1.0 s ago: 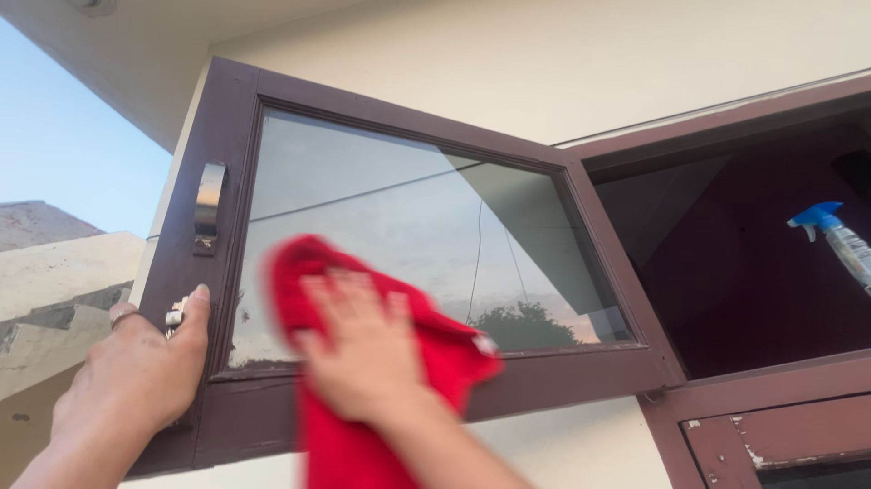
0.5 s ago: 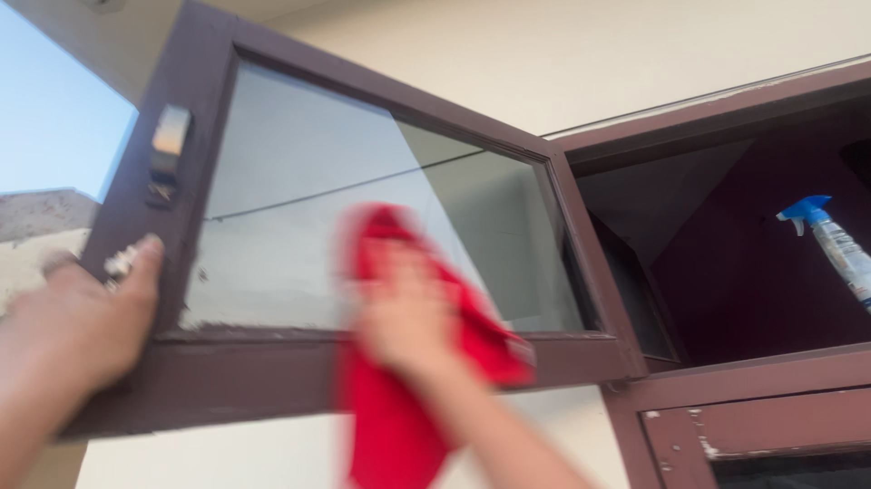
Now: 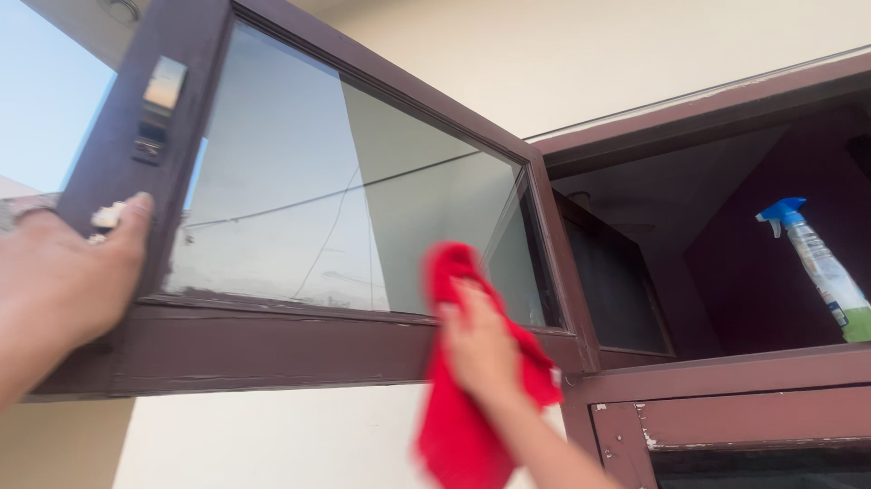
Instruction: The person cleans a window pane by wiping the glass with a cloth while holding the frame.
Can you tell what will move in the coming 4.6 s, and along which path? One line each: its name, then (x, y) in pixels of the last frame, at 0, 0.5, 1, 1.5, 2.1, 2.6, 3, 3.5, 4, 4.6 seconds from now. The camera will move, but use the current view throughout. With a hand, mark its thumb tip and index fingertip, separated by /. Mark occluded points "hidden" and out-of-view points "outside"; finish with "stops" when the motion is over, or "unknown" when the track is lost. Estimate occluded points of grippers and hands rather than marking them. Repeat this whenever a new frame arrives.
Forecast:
red cleaning cloth: (476, 369) (370, 352) (546, 357) (520, 341) (474, 306) (469, 265) (507, 278) (456, 289) (415, 257) (466, 233)
brown-framed glass window sash: (361, 204) (375, 211) (406, 217) (382, 202) (382, 195) (392, 208) (379, 206) (401, 204) stops
left hand: (145, 205)/(57, 245) (208, 253)/(89, 239) (353, 246)/(285, 161) (416, 371)/(460, 311) (413, 346)/(448, 290) (398, 331)/(436, 285) (338, 340)/(388, 277) (344, 331)/(413, 271) (340, 330)/(415, 274) (347, 335)/(426, 286)
right hand: (448, 310)/(459, 283) (346, 321)/(331, 268) (520, 319)/(517, 279) (489, 310)/(487, 271) (447, 266)/(446, 232) (442, 222)/(445, 193) (468, 237)/(471, 209) (406, 282)/(390, 241) (372, 235)/(359, 195) (426, 203)/(431, 172)

